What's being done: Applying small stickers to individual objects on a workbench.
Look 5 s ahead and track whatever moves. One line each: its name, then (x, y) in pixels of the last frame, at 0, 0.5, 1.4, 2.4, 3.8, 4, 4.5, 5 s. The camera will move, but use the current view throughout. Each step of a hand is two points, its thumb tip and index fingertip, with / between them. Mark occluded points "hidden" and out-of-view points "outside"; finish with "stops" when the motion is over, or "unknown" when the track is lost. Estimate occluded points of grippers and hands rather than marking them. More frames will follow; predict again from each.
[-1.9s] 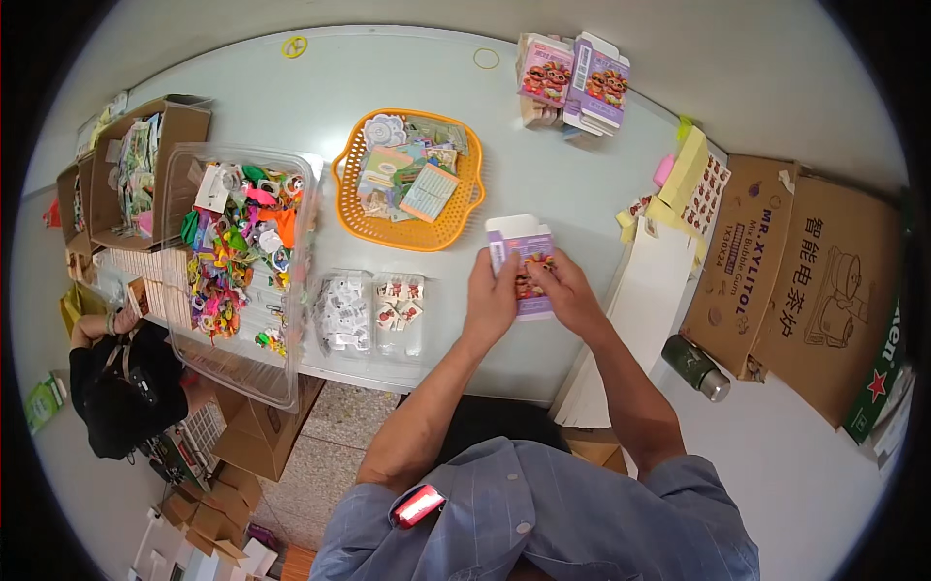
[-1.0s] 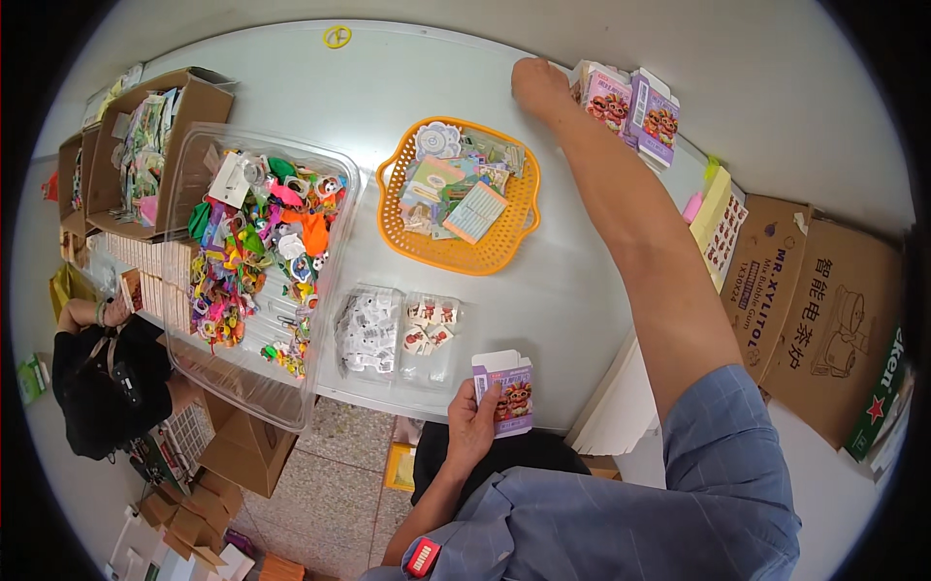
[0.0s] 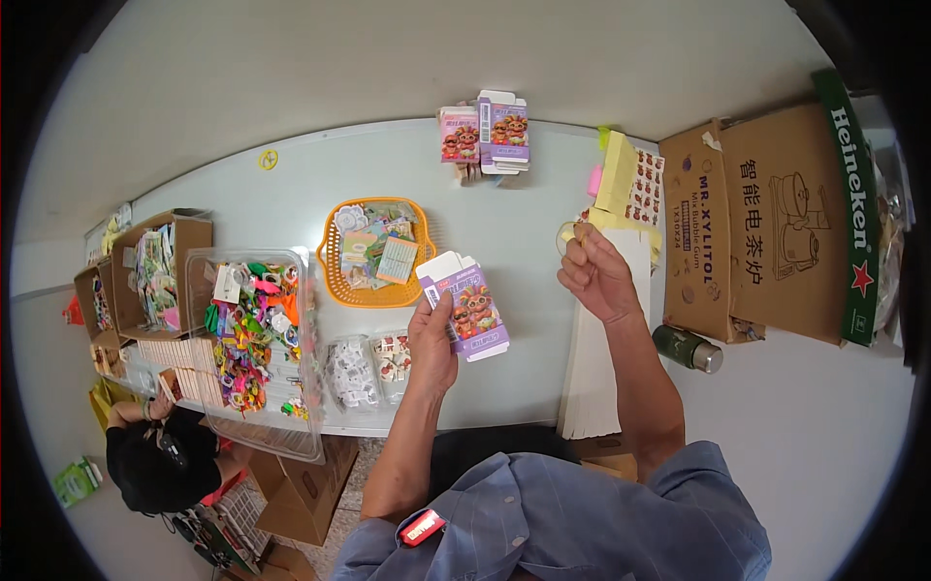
stack of flat purple cartons: (468, 306) (467, 327) (470, 355) (482, 369) (477, 337) (487, 337) (492, 357) (499, 388)
stack of flat purple cartons: (503, 132) (503, 132) (508, 129) (512, 134) (553, 199) (537, 267) (481, 349) (492, 412)
left hand: (445, 293)/(454, 283) (448, 316)/(457, 308) (452, 346)/(461, 339) (468, 360)/(475, 356) (472, 332)/(473, 329) (477, 330)/(479, 324) (474, 353)/(472, 330) (488, 381)/(482, 351)
right hand: (589, 238)/(582, 242) (529, 133)/(536, 163) (525, 128)/(535, 155) (529, 123)/(527, 134) (592, 157)/(572, 152) (567, 225)/(556, 219) (498, 329)/(503, 315) (527, 352)/(521, 345)

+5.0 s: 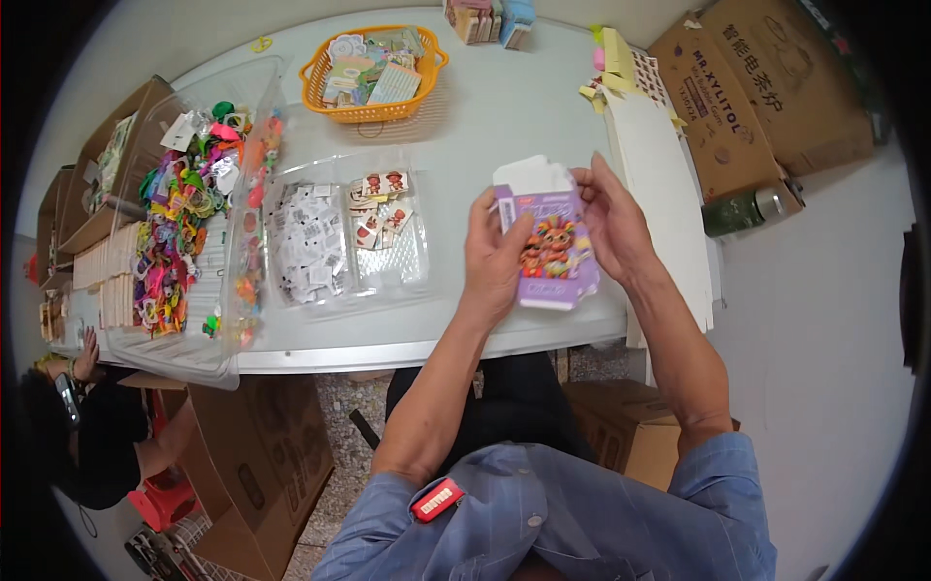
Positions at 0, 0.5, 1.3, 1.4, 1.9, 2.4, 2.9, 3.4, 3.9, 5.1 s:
stack of flat purple cartons: (544, 244) (498, 398) (490, 449) (498, 450) (495, 443) (499, 440) (500, 423) (473, 409) (461, 391) (459, 386)
stack of flat purple cartons: (553, 232) (522, 397) (508, 447) (518, 448) (517, 441) hidden hidden hidden hidden hidden
thin yellow rubber band: hidden hidden (561, 428) (546, 431) (545, 418) (545, 406) (532, 397) hidden hidden hidden
left hand: (530, 217)/(512, 183) (475, 379)/(501, 360) (460, 417)/(512, 402) (479, 421)/(524, 410) (476, 414)/(513, 406) (500, 427)/(502, 407) (503, 410)/(492, 393) (456, 391)/(470, 381) (428, 372)/(451, 360) (423, 376)/(445, 362)
right hand: (578, 167)/(565, 170) (548, 359)/(531, 351) (579, 403)/(570, 396) (565, 408)/(557, 399) (538, 427)/(529, 403) (573, 385)/(567, 392) (541, 406)/(528, 399) (514, 456)/(503, 441) (526, 452)/(517, 436) (492, 467)/(489, 461)

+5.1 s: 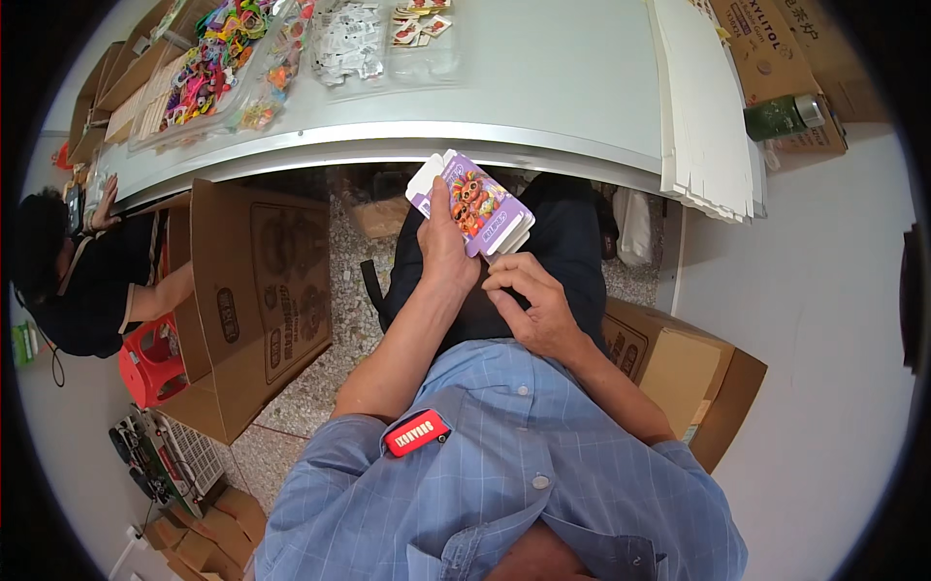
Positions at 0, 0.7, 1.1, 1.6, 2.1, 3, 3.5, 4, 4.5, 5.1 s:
stack of flat purple cartons: (473, 205) (473, 205) (475, 208) (515, 230) (510, 216) outside outside outside outside outside
left hand: (435, 180)/(462, 179) (430, 183)/(461, 176) (435, 189)/(463, 182) (497, 199)/(503, 194) (509, 186)/(493, 179) (527, 118)/(521, 98) (525, 123)/(523, 113) (527, 130)/(525, 116) (528, 122)/(520, 112) (564, 43)/(554, 56)
right hand: (493, 295)/(491, 282) (491, 308)/(490, 295) (496, 305)/(497, 294) (546, 201)/(537, 183) (528, 220)/(534, 181) outside outside outside outside (646, 94)/(687, 82)

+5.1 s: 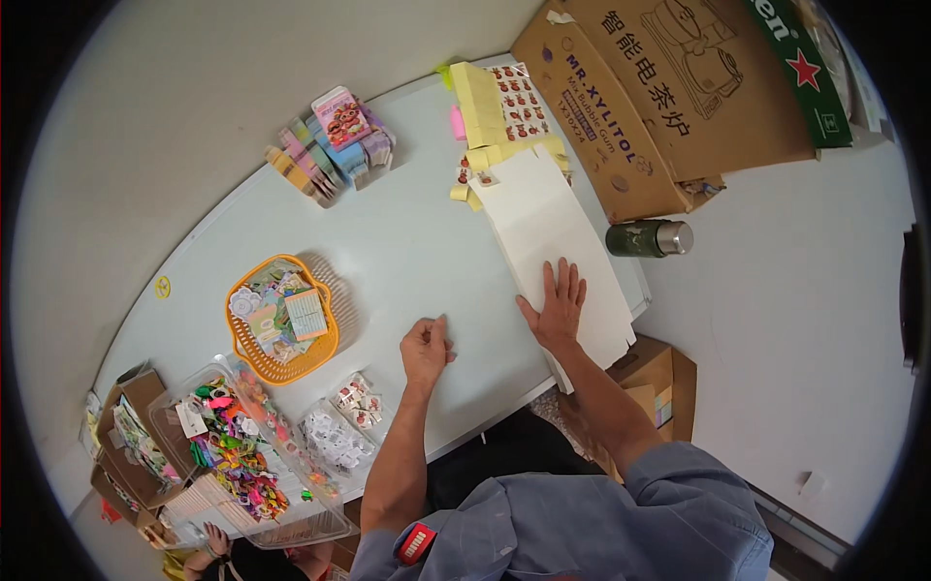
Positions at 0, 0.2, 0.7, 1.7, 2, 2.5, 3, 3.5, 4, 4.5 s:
stack of long white cardboard sheets: (553, 261) (553, 261) (547, 268) (553, 275) (561, 283) (565, 299) (559, 312) (589, 312) (598, 308) (604, 320)
left hand: (444, 319)/(445, 334) (447, 317)/(447, 334) (556, 304)/(520, 290) (553, 309)/(530, 297) (563, 318)/(539, 304) (547, 330)/(530, 322) (536, 335)/(526, 323) (525, 209)/(493, 188) (552, 215)/(521, 197) (580, 320)/(566, 303)
right hand: (522, 300)/(550, 264) (521, 300)/(549, 264) (574, 267)/(592, 257) (577, 265)/(585, 265) (586, 277)/(591, 276) (591, 334)/(600, 308) (577, 357)/(586, 319) (586, 348)/(597, 311) (591, 345)/(600, 315) (638, 339)/(623, 312)

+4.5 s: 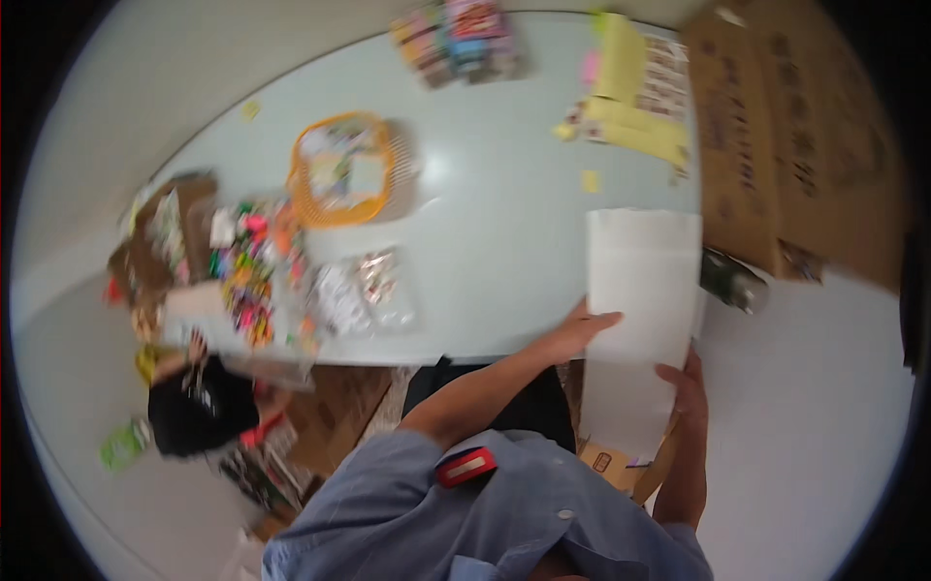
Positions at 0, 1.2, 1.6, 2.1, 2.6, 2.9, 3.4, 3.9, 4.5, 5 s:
stack of long white cardboard sheets: (640, 327) (640, 279) stops
left hand: (618, 313)/(617, 291) (492, 338)/(494, 350) (377, 325)/(403, 330) (392, 334)/(417, 337) (465, 341)/(470, 344) (478, 335)/(481, 340) (467, 334)/(468, 338) (479, 337)/(478, 335) (581, 123)/(566, 116) (594, 124)/(569, 112)
right hand: (660, 367)/(664, 333) (669, 291)/(691, 280) (509, 296)/(519, 268) (532, 250)/(546, 229) (594, 174)/(611, 165) (600, 167)/(611, 169) (484, 215)/(485, 214) (477, 230)/(490, 213) (665, 128)/(691, 139) (650, 124)/(671, 147)

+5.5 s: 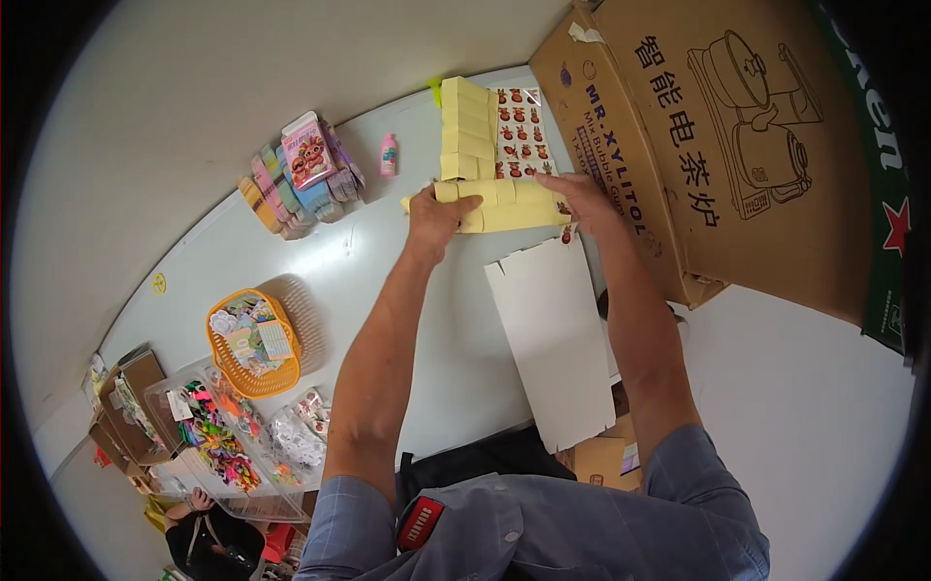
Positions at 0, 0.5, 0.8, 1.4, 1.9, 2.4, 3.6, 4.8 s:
yellow-backed sticker sheets: (498, 157) (491, 186) (459, 286) (458, 343) (451, 367) (443, 375) (451, 371) (439, 370)
left hand: (480, 196)/(463, 187) (456, 232)/(451, 219) (432, 341)/(430, 326) (422, 390)/(414, 377) (430, 423)/(411, 404) (408, 416)/(401, 397) (440, 389)/(394, 389) (383, 363)/(368, 349)
right hand: (540, 175)/(538, 186) (531, 210)/(528, 203) (501, 327)/(497, 316) (489, 381)/(485, 376) (502, 388)/(501, 382) (502, 392)/(500, 382) (484, 383)/(482, 368) (483, 380)/(481, 365)

